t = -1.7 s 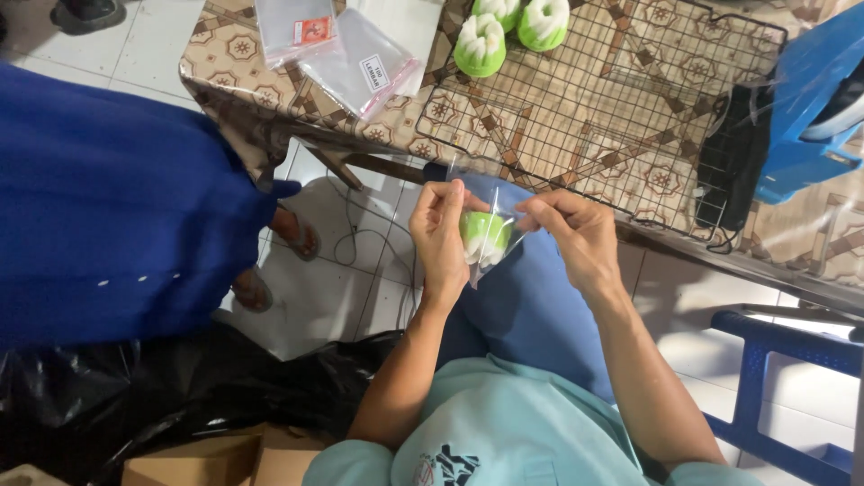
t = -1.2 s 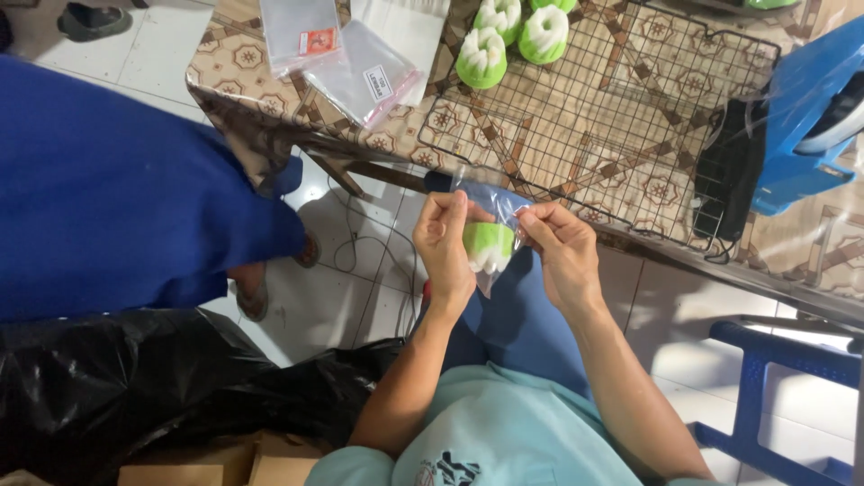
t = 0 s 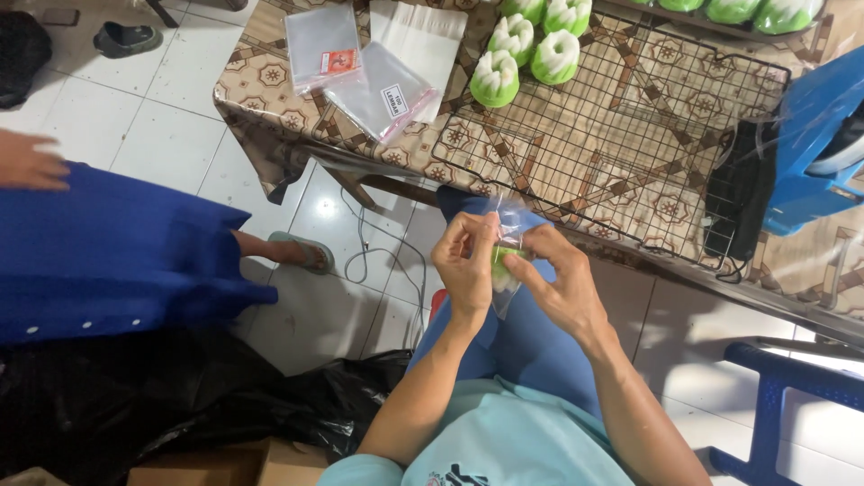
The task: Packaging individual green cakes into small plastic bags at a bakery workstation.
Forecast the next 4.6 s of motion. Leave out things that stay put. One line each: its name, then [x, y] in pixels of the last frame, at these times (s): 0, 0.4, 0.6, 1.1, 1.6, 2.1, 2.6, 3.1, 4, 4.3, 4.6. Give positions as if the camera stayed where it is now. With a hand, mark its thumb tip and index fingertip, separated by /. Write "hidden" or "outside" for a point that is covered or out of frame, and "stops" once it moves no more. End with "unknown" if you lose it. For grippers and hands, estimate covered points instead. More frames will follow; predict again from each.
green and white cake in clear bag: [504, 266] [508, 276] [508, 274] [516, 267] [521, 269] [527, 275] [524, 277] [503, 272] [485, 262] [492, 268] [533, 242]
left hand: [495, 215]/[495, 241] [514, 211]/[507, 226] [518, 209]/[508, 210] [522, 234]/[515, 212] [519, 245]/[525, 249] [527, 252]/[526, 265] [535, 261]/[526, 257] [493, 233]/[496, 230] [450, 210]/[476, 231] [455, 211]/[486, 220] [511, 266]/[515, 212]
right hand: [506, 260]/[511, 257] [518, 263]/[513, 263] [515, 261]/[515, 265] [531, 245]/[524, 259] [532, 243]/[518, 246] [531, 232]/[531, 254] [537, 209]/[532, 213] [526, 234]/[515, 225] [480, 308]/[501, 221] [487, 296]/[491, 241] [551, 251]/[545, 220]

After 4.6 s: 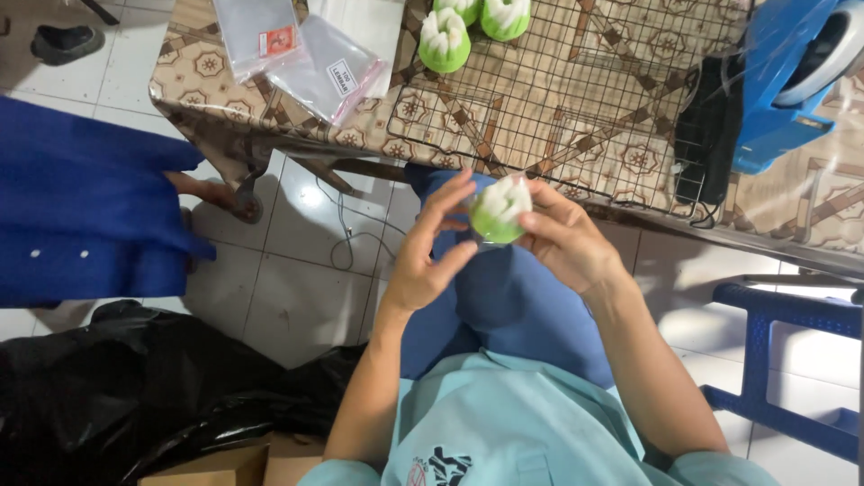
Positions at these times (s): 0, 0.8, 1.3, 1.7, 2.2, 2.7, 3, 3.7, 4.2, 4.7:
green and white cake in clear bag: [499, 211] [510, 241] [500, 238] [488, 237] [485, 243] [481, 244] [480, 246] [469, 242] stops
left hand: [475, 238]/[473, 182] [495, 252]/[542, 230] [492, 256]/[510, 219] [486, 257]/[495, 220] [482, 261]/[491, 222] [477, 262]/[483, 223] [479, 262]/[483, 223] [470, 261]/[473, 220] [464, 257]/[465, 215] [467, 256]/[468, 215]
right hand: [518, 218]/[509, 186] [531, 235]/[511, 231] [539, 229]/[513, 234] [549, 223]/[514, 232] [550, 222]/[511, 235] [550, 220]/[510, 237] [546, 225]/[513, 238] [724, 166]/[707, 170] [850, 87]/[797, 112] [816, 95]/[806, 112]

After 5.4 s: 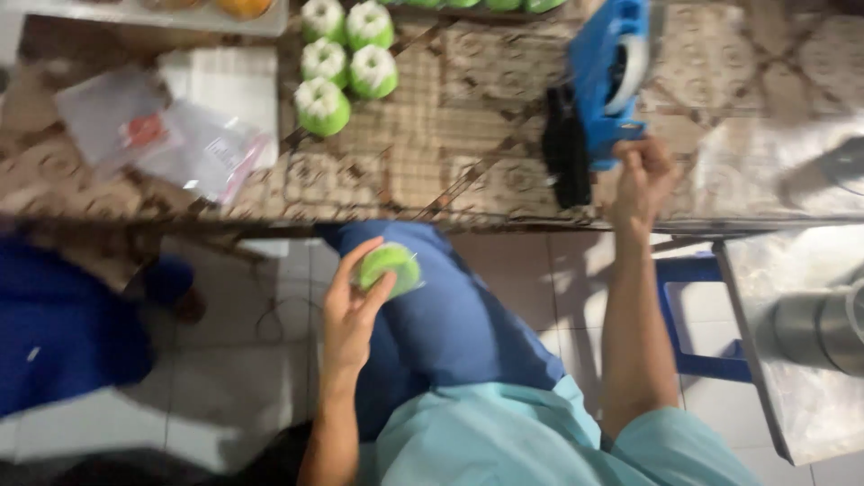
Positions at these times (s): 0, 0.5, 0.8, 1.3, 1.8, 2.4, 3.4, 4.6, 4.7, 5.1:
green and white cake in clear bag: [389, 270] [398, 262] [405, 262] [398, 266] [396, 259] [421, 258] [435, 207] outside outside outside
left hand: [392, 274]/[378, 242] [401, 261]/[395, 234] [409, 261]/[402, 235] [417, 263]/[400, 230] [407, 265]/[394, 226] [414, 271]/[412, 217] [440, 209]/[432, 202] [451, 161]/[443, 124] [451, 160]/[444, 120] [449, 150]/[441, 113]
right hand: [626, 149]/[623, 152] [599, 180]/[590, 189] [465, 287]/[473, 289] [402, 270]/[422, 277] [410, 243]/[433, 246] [450, 217]/[432, 192] [438, 239]/[423, 183] outside outside outside

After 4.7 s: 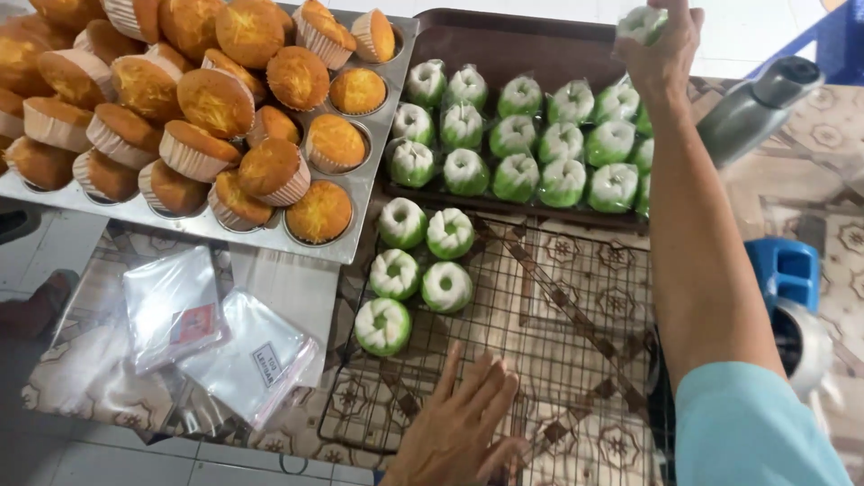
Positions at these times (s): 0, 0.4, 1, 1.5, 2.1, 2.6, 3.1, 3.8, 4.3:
green and white cake in clear bag: [643, 26] [607, 65] hidden hidden hidden hidden hidden hidden hidden
pack of clear bags with pink strip: [248, 359] [248, 359] [248, 359] [248, 359] [232, 355] [232, 360] [235, 349] [222, 357] [223, 358]
left hand: [526, 444]/[520, 374] [525, 431]/[517, 368] [515, 425]/[501, 386] [289, 383]/[271, 366] [252, 394]/[252, 389] [259, 394]/[250, 387] [252, 378]/[243, 367] [243, 376]/[235, 374] [257, 389]/[231, 382]
right hand: [623, 50]/[655, 5] [596, 71]/[620, 41] [514, 131]/[515, 92] [353, 473]/[330, 463] [268, 398]/[267, 379] [266, 386]/[270, 386] [279, 376]/[277, 375] [297, 379]/[286, 379] [282, 370]/[285, 371]

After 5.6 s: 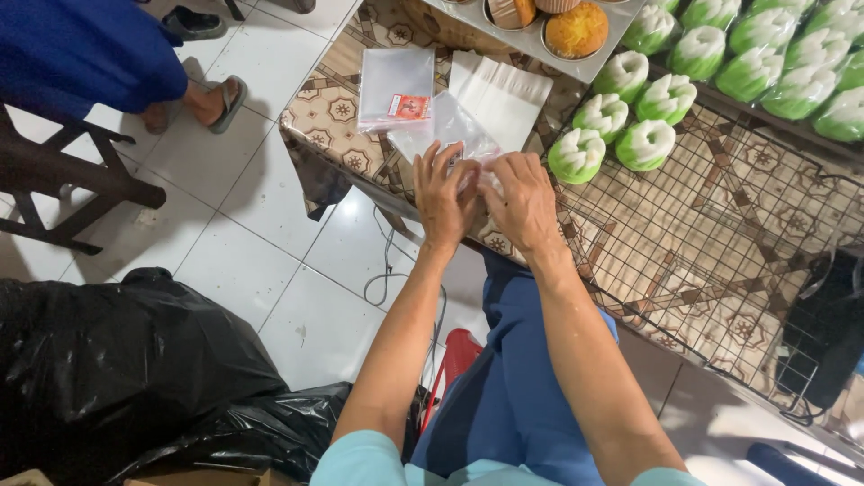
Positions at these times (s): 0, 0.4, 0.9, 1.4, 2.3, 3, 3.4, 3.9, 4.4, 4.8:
single clear plastic bag: hidden [488, 188] [543, 214] [567, 258] [564, 337] [583, 348] [581, 342] [596, 368] [610, 364] [600, 359]
small white paper label: hidden [455, 159] [455, 171] [449, 162] [494, 94] stops
left hand: [479, 177]/[478, 170] [482, 177]/[482, 164] [480, 171]/[476, 158] [488, 182]/[486, 160] [501, 133]/[494, 154] [566, 361]/[573, 282] [559, 318]/[556, 316] [590, 329]/[582, 335] [593, 323]/[580, 347] [579, 318]/[570, 347]
right hand: [485, 183]/[490, 178] [510, 192]/[509, 199] [585, 215]/[580, 207] [623, 267]/[621, 261] [604, 319]/[596, 311] [643, 314]/[638, 322] [657, 330]/[657, 337] [663, 341]/[652, 346] [722, 386]/[664, 353] [609, 410]/[633, 356]

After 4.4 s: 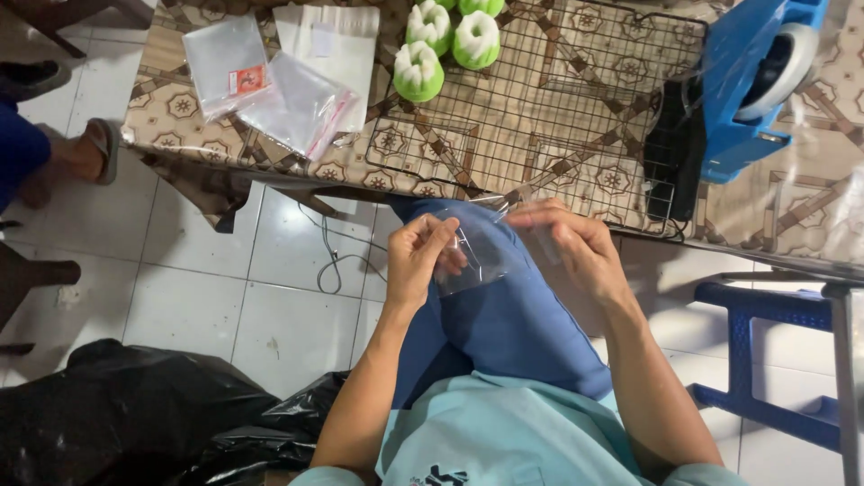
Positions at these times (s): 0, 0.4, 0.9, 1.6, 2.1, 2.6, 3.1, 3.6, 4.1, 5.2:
single clear plastic bag: [475, 247] [471, 247] [472, 245] [476, 238] [492, 225] [483, 221] [470, 225] [446, 215] [414, 203] [394, 199]
left hand: [456, 219]/[456, 245] [449, 221]/[453, 250] [433, 214]/[452, 249] [447, 230]/[446, 228] [413, 208]/[435, 183] [447, 205]/[442, 174] [418, 192]/[432, 190] [393, 185]/[408, 189] [347, 180]/[366, 177] [332, 182]/[343, 184]
right hand: [551, 226]/[511, 219] [484, 287]/[483, 231] [481, 254]/[478, 245] [464, 261]/[452, 261] [475, 246]/[447, 217] [450, 255]/[450, 243] [434, 259]/[416, 226] [422, 266]/[409, 235] [489, 76]/[513, 30] [469, 63]/[495, 10]

